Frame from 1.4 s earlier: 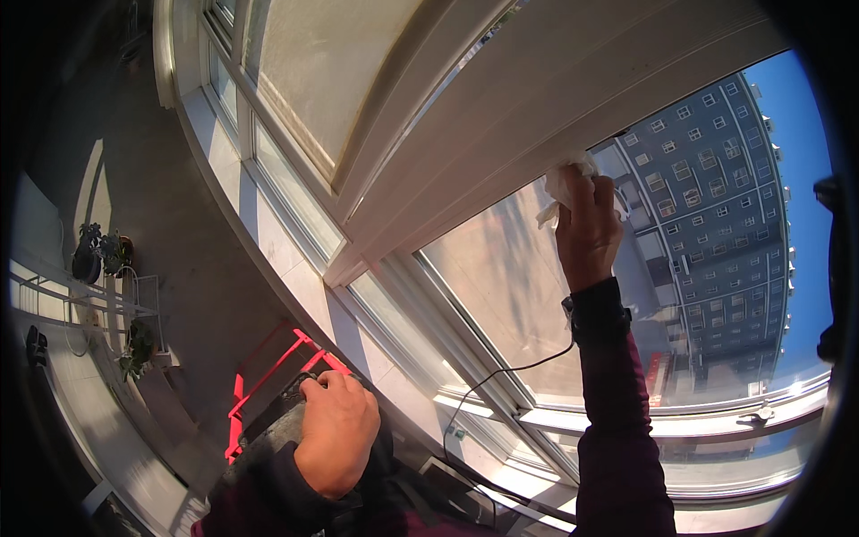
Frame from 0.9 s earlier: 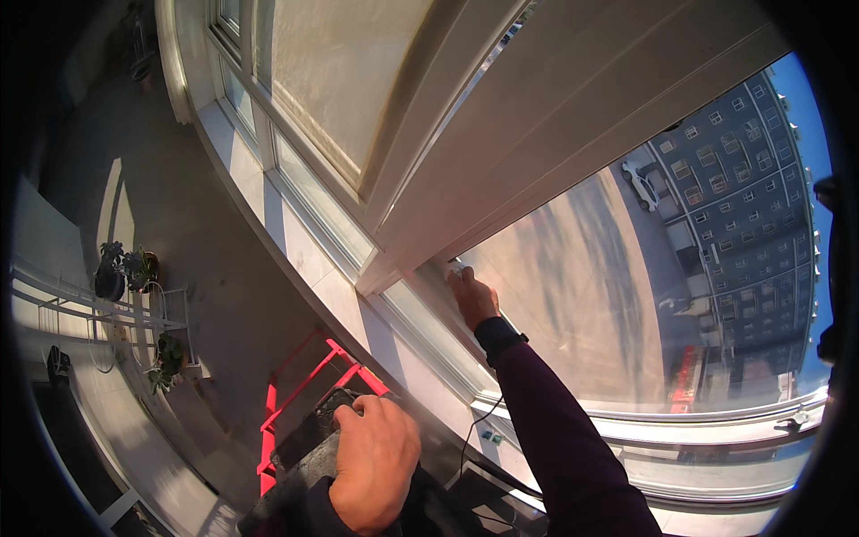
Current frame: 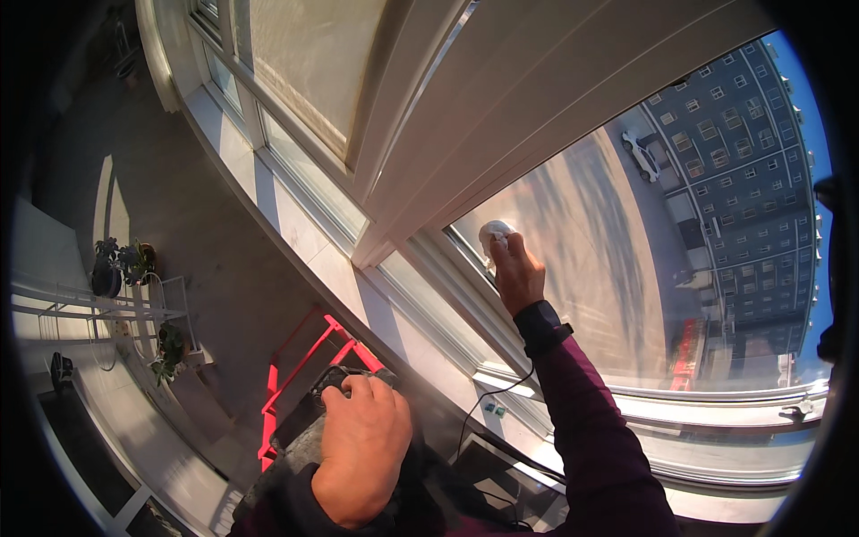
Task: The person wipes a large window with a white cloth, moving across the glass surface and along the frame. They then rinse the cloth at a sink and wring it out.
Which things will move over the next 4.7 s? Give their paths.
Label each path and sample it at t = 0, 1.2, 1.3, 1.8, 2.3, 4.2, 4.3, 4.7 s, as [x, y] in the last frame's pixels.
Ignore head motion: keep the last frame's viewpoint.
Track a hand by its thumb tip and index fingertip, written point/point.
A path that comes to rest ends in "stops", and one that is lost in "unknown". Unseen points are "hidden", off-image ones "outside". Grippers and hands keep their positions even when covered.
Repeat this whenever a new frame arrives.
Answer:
white cloth: [493, 238] [454, 251] [435, 234] [505, 312] [553, 384] [820, 357] [807, 357] [717, 377]
left hand: [377, 427]/[377, 403] [371, 425]/[377, 409] [368, 424]/[377, 409] [366, 428]/[382, 398] [356, 422]/[383, 385] [372, 415]/[374, 386] [372, 414]/[374, 385] [368, 403]/[369, 375]
right hand: [502, 255]/[495, 246] [460, 268]/[457, 256] [437, 250]/[439, 239] [505, 327]/[506, 323] [550, 388]/[558, 387] unknown

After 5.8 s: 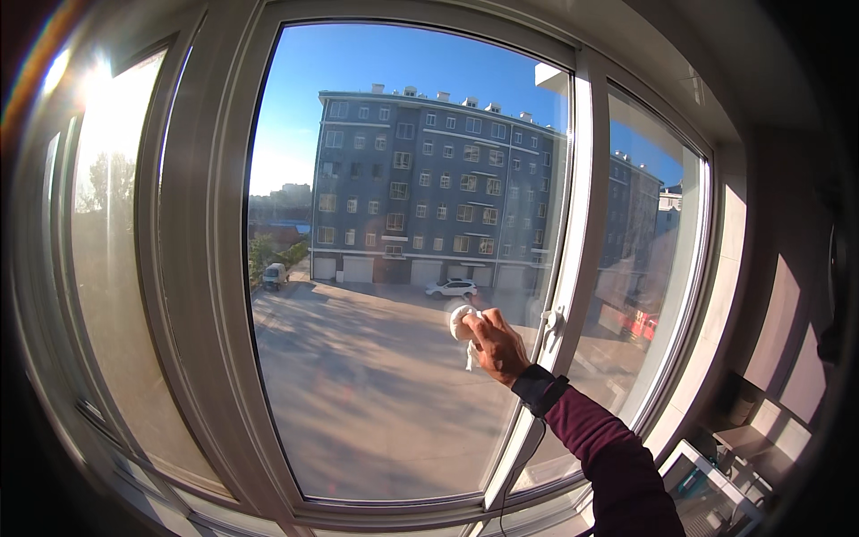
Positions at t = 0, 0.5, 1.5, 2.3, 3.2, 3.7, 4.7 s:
white cloth: [462, 325] [394, 345] [370, 424] [335, 366] [494, 277] [325, 262] [307, 401]
right hand: [479, 344]/[472, 322] [415, 356]/[401, 343] [379, 423]/[362, 419] [350, 370]/[342, 359] [503, 295]/[506, 267] [349, 284]/[337, 263] [322, 405]/[313, 400]

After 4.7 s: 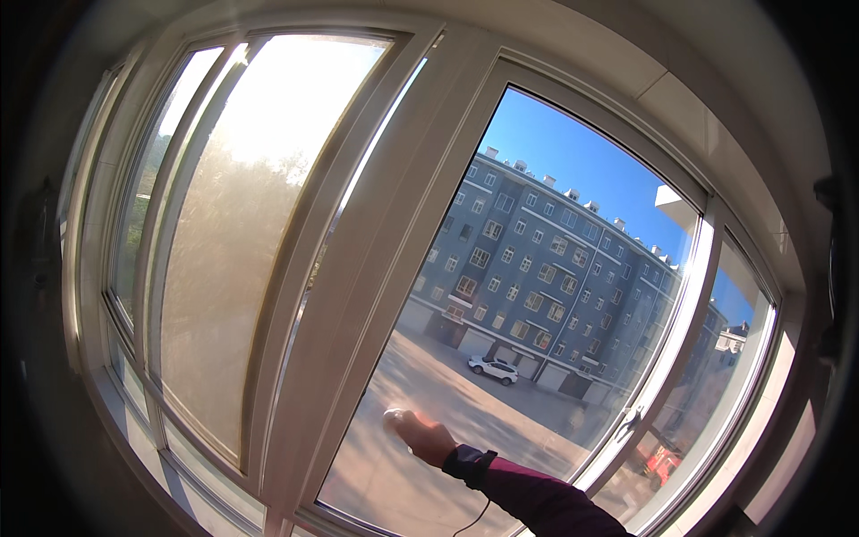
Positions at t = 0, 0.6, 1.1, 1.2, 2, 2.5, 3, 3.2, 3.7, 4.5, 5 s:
white cloth: [393, 420] [504, 211] [377, 389] [366, 412] [338, 515] outside outside outside [395, 536] [483, 319] [540, 132]
right hand: [406, 429]/[401, 421] [511, 220]/[511, 196] [385, 392]/[372, 380] [374, 420]/[360, 409] [342, 522]/[340, 520] outside outside outside [397, 535]/outside [486, 312]/[488, 313] [538, 154]/[542, 133]

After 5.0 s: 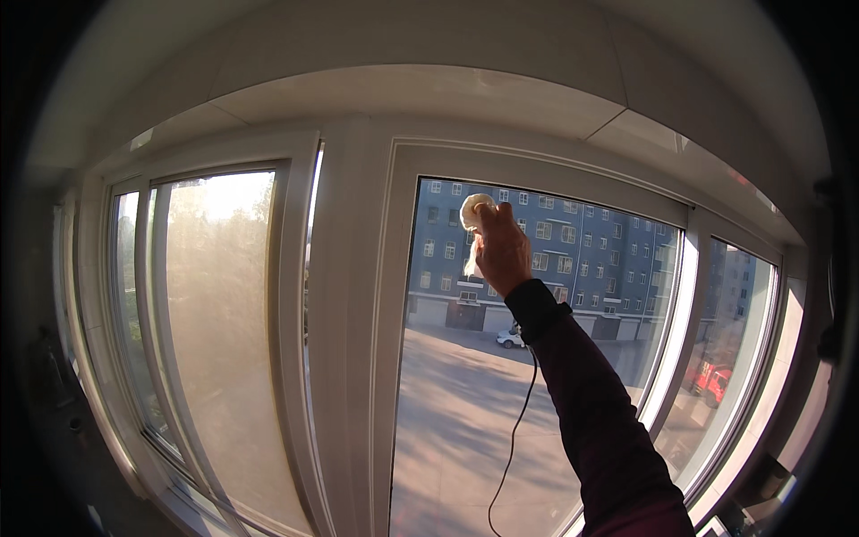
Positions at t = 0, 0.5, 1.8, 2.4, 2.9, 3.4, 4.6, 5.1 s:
white cloth: [474, 219] [430, 400] [664, 239] [665, 301] [631, 416] [649, 249] [596, 359] [600, 231]
right hand: [479, 245]/[476, 223] [437, 406]/[432, 400] [669, 240]/[669, 229] [664, 307]/[668, 294] [625, 423]/[629, 417] [654, 263]/[658, 247] [598, 377]/[603, 357] [605, 250]/[606, 228]

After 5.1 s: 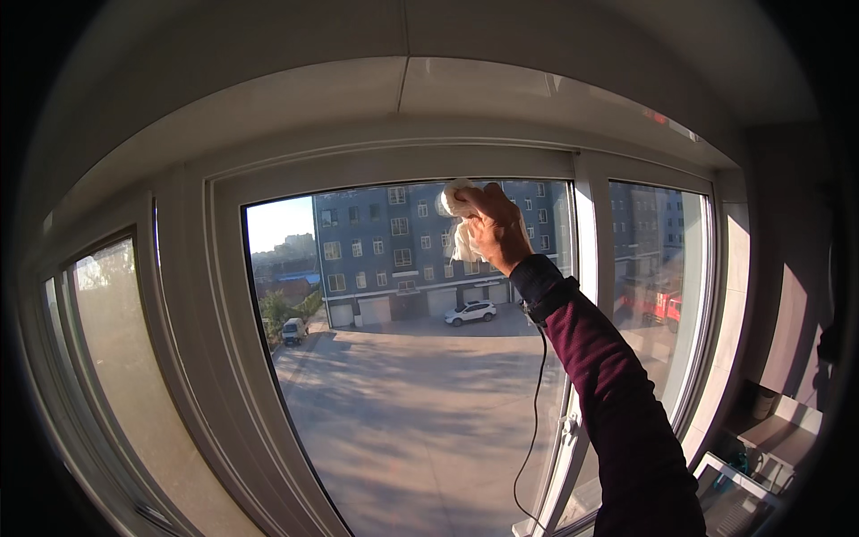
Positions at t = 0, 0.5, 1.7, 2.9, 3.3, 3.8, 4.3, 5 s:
white cloth: [458, 208] [436, 453] [427, 269] [337, 243] [339, 399] [275, 244] [342, 502] [355, 207]
right hand: [471, 227]/[463, 204] [448, 450]/[433, 443] [442, 286]/[434, 262] [350, 258]/[337, 239] [351, 396]/[336, 395] [284, 234]/[271, 225] [352, 506]/[346, 504] [349, 192]/[337, 176]

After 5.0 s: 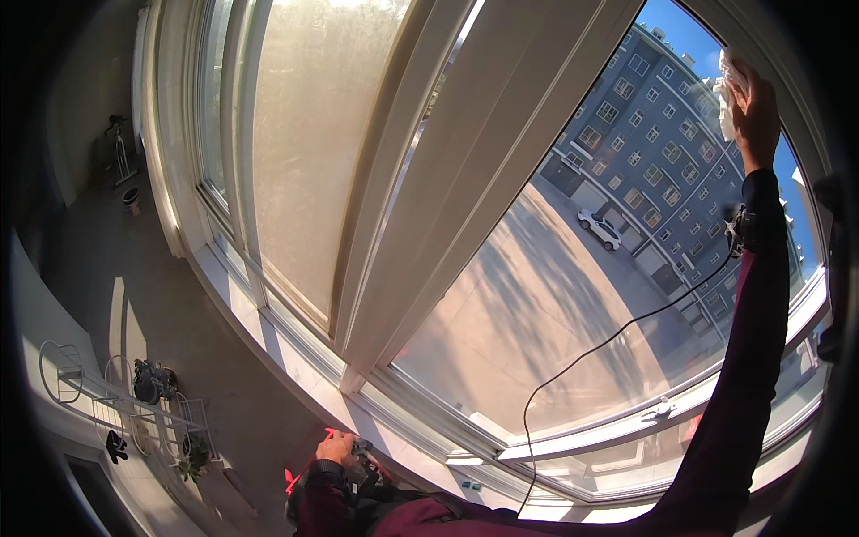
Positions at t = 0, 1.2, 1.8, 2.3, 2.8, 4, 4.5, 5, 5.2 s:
white cloth: [729, 91] [397, 378] [482, 441] [507, 436] [635, 375] [429, 362] [422, 385] [415, 407] [437, 437]
right hand: [733, 78]/[736, 59] [397, 381]/[396, 378] [485, 445]/[485, 441] [507, 438]/[515, 438] [630, 389]/[645, 379] [441, 371]/[433, 365] [443, 327]/[435, 316] [420, 405]/[413, 397] [443, 435]/[434, 428]

